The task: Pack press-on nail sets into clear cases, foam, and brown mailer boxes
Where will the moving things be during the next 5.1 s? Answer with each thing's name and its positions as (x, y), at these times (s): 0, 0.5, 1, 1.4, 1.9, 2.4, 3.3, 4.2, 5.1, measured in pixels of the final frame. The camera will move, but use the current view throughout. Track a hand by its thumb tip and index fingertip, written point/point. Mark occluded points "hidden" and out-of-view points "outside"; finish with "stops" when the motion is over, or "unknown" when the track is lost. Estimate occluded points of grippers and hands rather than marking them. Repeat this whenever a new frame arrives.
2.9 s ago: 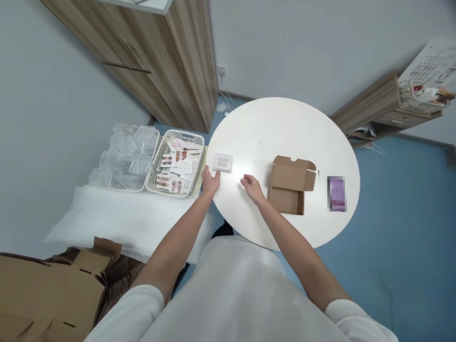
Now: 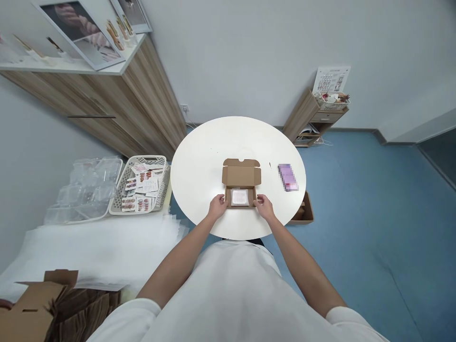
brown cardboard mailer box: (241, 186) (240, 183) (240, 182) (239, 192) (238, 197) (237, 198) (240, 191) (238, 196) (254, 202)
left hand: (227, 201)/(224, 196) (213, 173)/(221, 177) (219, 176)/(226, 177) (222, 190)/(225, 192) (225, 202)/(220, 196) (225, 213)/(225, 196) (225, 190)/(227, 180) (226, 202)/(225, 194) (241, 210)/(235, 201)
right hand: (255, 201)/(257, 196) (265, 170)/(257, 172) (265, 175)/(257, 173) (261, 190)/(254, 191) (253, 204)/(255, 200) (250, 212)/(253, 200) unknown

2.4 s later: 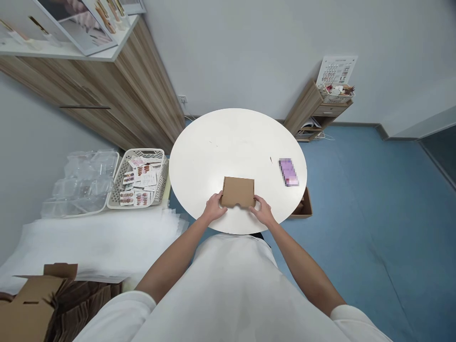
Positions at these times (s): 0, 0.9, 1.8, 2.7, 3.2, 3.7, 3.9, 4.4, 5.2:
brown cardboard mailer box: (238, 193) (240, 186) (239, 191) (255, 197) (346, 204) (377, 190) (377, 190) hidden hidden
left hand: (225, 207)/(225, 191) (226, 185)/(227, 175) (226, 197)/(225, 188) (241, 205)/(235, 195) (308, 204)/(294, 197) (322, 207)/(315, 200) (300, 199)/(294, 193) (231, 201)/(227, 196) (164, 225)/(159, 219)

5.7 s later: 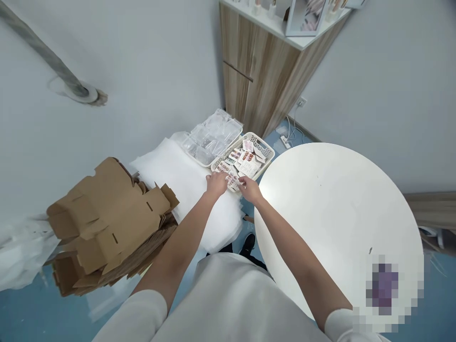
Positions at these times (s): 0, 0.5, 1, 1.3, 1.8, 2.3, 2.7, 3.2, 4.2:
card of pink-brown press-on nails: (234, 183) (231, 178) (234, 175) (245, 179) (302, 233) (340, 285) (338, 276) (331, 273) (288, 227)
left hand: (228, 182)/(228, 177) (227, 179)/(230, 175) (226, 171)/(227, 166) (239, 175)/(240, 175) (300, 228)/(295, 226) (345, 281)/(337, 278) (338, 274)/(331, 266) (328, 271)/(324, 259) (280, 232)/(283, 216)
right hand: (240, 186)/(238, 181) (234, 178)/(232, 171) (238, 169)/(237, 171) (253, 174)/(253, 175) (321, 236)/(313, 229) (358, 289)/(351, 280) (354, 287)/(353, 276) (340, 292)/(347, 273) (290, 239)/(298, 224)

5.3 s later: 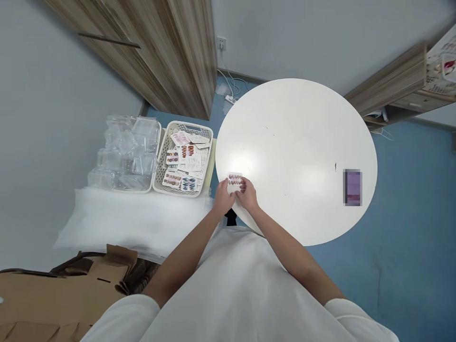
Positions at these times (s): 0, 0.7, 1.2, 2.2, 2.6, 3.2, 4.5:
card of pink-brown press-on nails: (235, 182) (233, 173) stops
clear hinged plastic case: hidden hidden hidden hidden (131, 187) (128, 183) (302, 245)
left hand: (232, 193)/(228, 178) (230, 185)/(227, 170) (234, 200)/(228, 186) (155, 225)/(141, 211) (128, 193)/(120, 186) (127, 190)/(118, 178) (299, 253)/(298, 241)
right hand: (238, 193)/(242, 178) (236, 184)/(241, 170) (251, 198)/(252, 187) (175, 212)/(174, 204) (146, 189)/(143, 178) (133, 182)/(135, 177) (297, 259)/(303, 242)

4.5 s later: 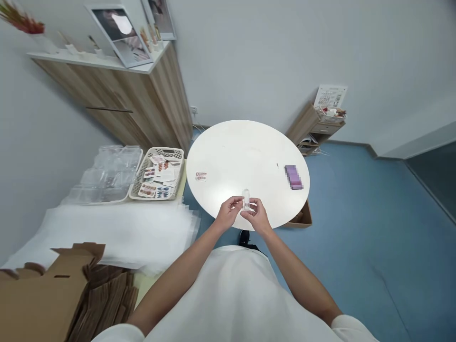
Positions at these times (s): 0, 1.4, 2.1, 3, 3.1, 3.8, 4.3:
clear hinged plastic case: (246, 200) (267, 193) (269, 195) (259, 191) (258, 192) (255, 193) (256, 188)
left hand: (242, 204)/(244, 200) (271, 206)/(263, 183) (270, 206)/(265, 187) (262, 206)/(254, 190) (261, 207)/(251, 191) (256, 206)/(250, 197) (255, 203)/(250, 192)
right hand: (244, 211)/(249, 202) (275, 204)/(272, 195) (272, 201)/(270, 193) (268, 196)/(266, 189) (266, 201)/(264, 192) (262, 202)/(260, 197) (263, 199)/(260, 195)

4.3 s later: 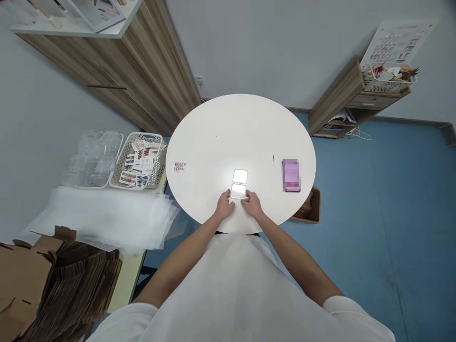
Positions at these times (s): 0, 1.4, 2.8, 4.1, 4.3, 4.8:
card of pink-brown press-on nails: (180, 166) (178, 167) (236, 194) (238, 192) (236, 193) (240, 198)
left hand: (233, 204)/(231, 190) (178, 175)/(175, 161) (229, 202)/(231, 187) (232, 198)/(234, 194) (229, 197)/(230, 191) (233, 199)/(233, 192)
right hand: (243, 201)/(243, 194) (185, 174)/(188, 162) (240, 203)/(242, 188) (242, 198)/(245, 187) (241, 199)/(245, 188) (251, 184)/(247, 183)

